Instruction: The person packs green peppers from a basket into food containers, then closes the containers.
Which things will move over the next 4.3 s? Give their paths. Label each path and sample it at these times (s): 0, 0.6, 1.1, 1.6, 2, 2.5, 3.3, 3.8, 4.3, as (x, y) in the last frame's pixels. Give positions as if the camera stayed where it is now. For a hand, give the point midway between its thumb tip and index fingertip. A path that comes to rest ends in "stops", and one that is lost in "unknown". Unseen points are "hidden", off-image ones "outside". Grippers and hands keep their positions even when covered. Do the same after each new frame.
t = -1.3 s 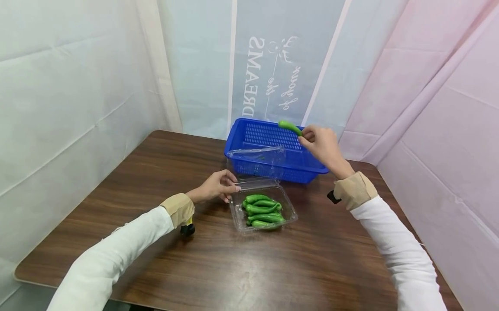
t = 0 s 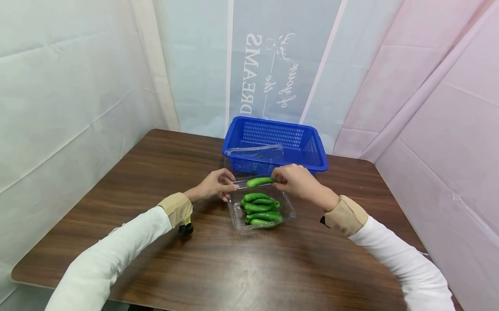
plump green pepper: (260, 181) (258, 197) stops
right hand: (277, 184) (275, 200) (274, 202) (272, 201) (274, 192) (282, 171) (297, 154) (292, 149) (277, 151)

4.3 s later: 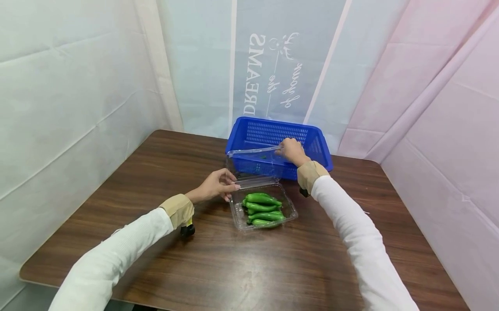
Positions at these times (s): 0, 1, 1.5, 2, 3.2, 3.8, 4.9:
slender curved green pepper: hidden hidden hidden (267, 154) (289, 133) (288, 138) (266, 214)
right hand: (281, 152) (267, 160) (272, 163) (272, 160) (295, 143) (294, 151) (278, 214)

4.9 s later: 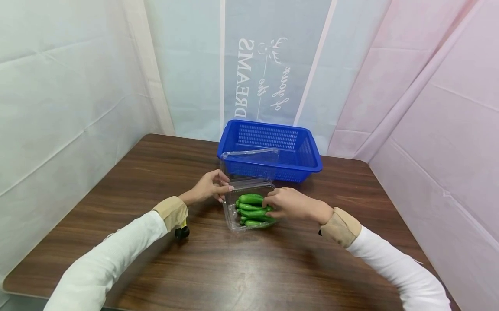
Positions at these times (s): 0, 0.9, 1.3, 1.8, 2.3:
slender curved green pepper: (255, 213) (268, 200) stops
clear plastic clamshell container: (252, 193) (262, 193) (263, 191) (263, 192) hidden
left hand: (233, 186) (243, 180) (240, 173) (243, 178) unknown
right hand: (269, 214) (289, 160) (295, 182) (292, 209) unknown

